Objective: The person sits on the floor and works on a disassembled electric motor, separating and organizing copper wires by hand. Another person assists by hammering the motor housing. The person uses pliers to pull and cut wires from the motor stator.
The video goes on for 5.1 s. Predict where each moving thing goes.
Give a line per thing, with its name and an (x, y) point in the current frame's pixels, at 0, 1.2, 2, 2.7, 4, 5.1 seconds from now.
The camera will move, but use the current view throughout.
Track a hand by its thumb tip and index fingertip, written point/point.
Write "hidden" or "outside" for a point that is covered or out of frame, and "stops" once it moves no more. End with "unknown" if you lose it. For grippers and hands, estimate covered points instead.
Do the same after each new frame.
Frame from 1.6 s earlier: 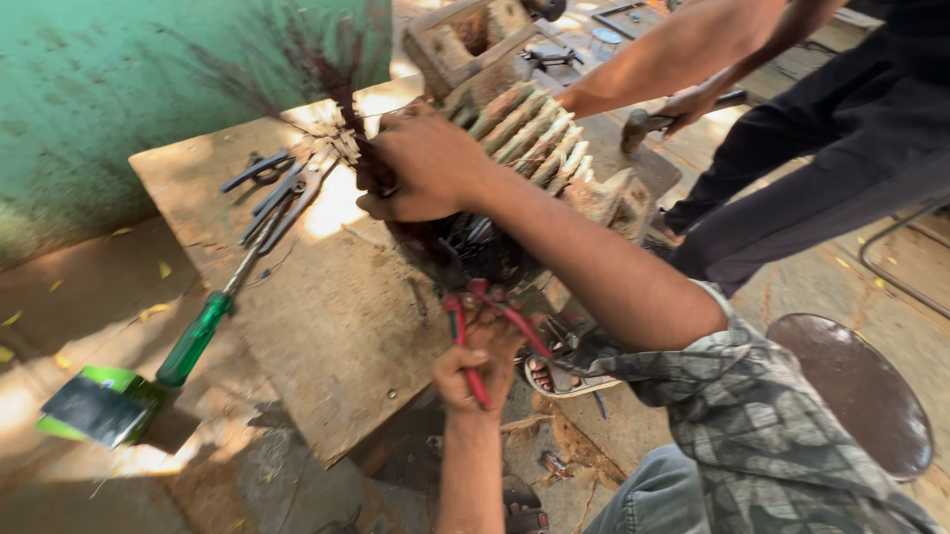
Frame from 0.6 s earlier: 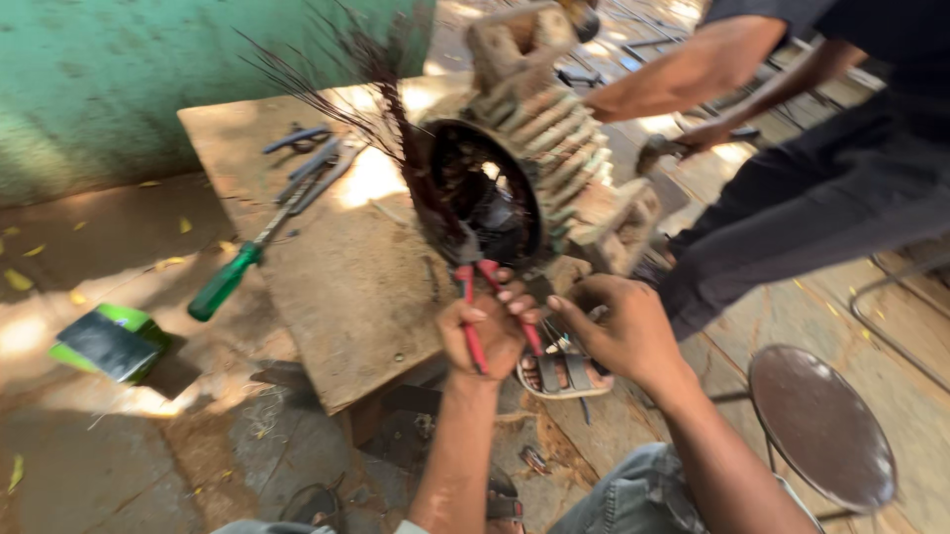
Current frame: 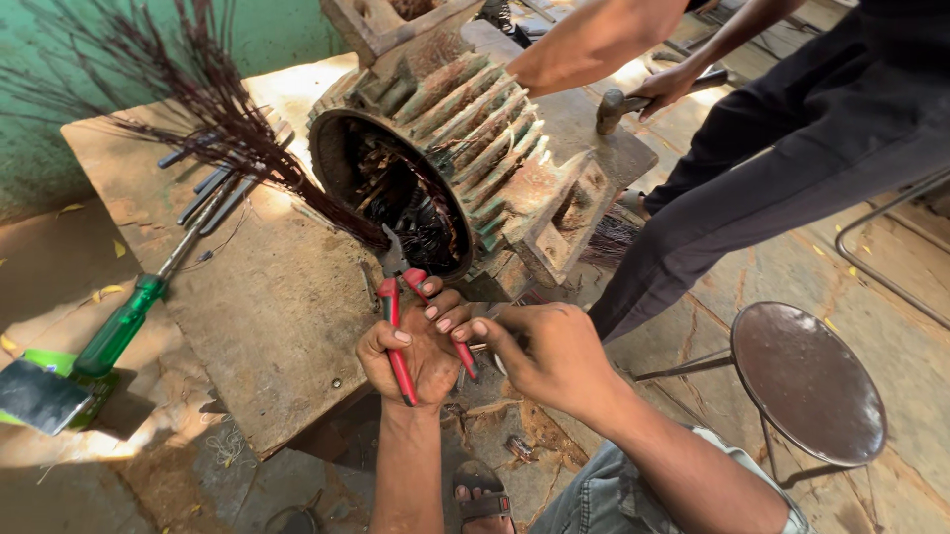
red-handled pliers: (407, 294) (390, 310) (397, 297) (397, 298) (399, 298) (404, 306)
bundle of dark copper wires: (260, 148) (294, 137) (279, 124) (281, 123) (323, 114) (354, 130)
left hand: (400, 340)/(422, 291) (395, 339)/(412, 299) (392, 339)/(418, 294) (393, 341)/(419, 295) (390, 337)/(415, 297) (452, 297)/(450, 297)
right hand: (480, 328)/(493, 337) (565, 257)/(603, 217) (514, 262)/(558, 207) (517, 261)/(562, 207) (519, 261)/(565, 206) (433, 406)/(477, 376)

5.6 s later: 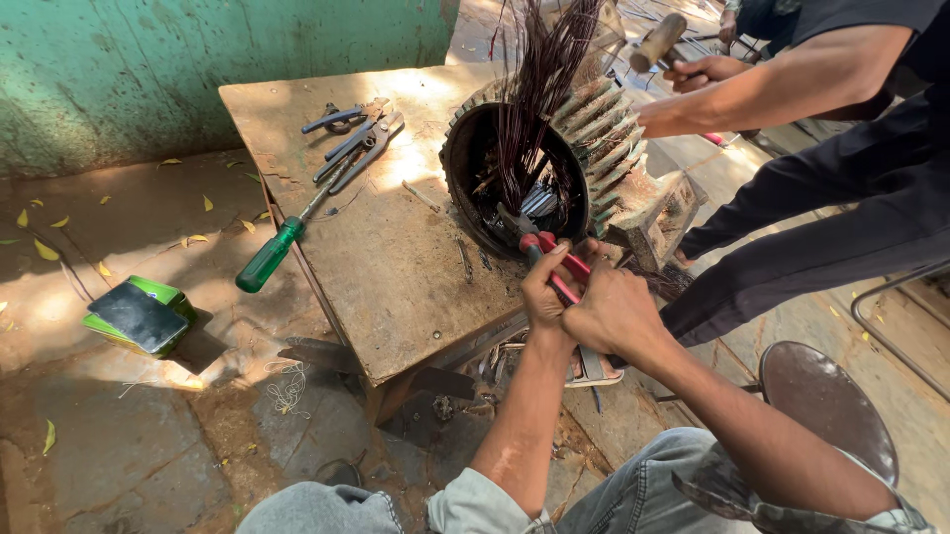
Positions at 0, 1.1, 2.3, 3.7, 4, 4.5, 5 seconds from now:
bundle of dark copper wires: (531, 107) (550, 99) (550, 100) (545, 109) (546, 112) stops
left hand: (561, 249)/(569, 249) (573, 249)/(569, 257) (578, 254)/(569, 255) (573, 262)/(562, 270) stops
right hand: (580, 308)/(603, 286) (579, 318)/(584, 307) (582, 320)/(593, 316) (585, 330)/(592, 329) stops

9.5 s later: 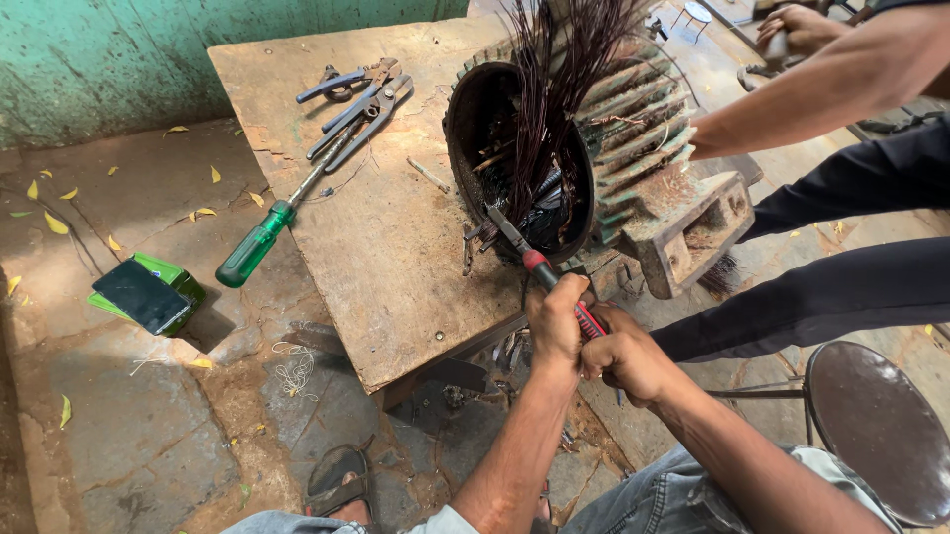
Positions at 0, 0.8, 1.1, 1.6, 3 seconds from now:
right hand: (592, 365)/(584, 348) (687, 271)/(704, 253) (653, 240)/(656, 229) stops

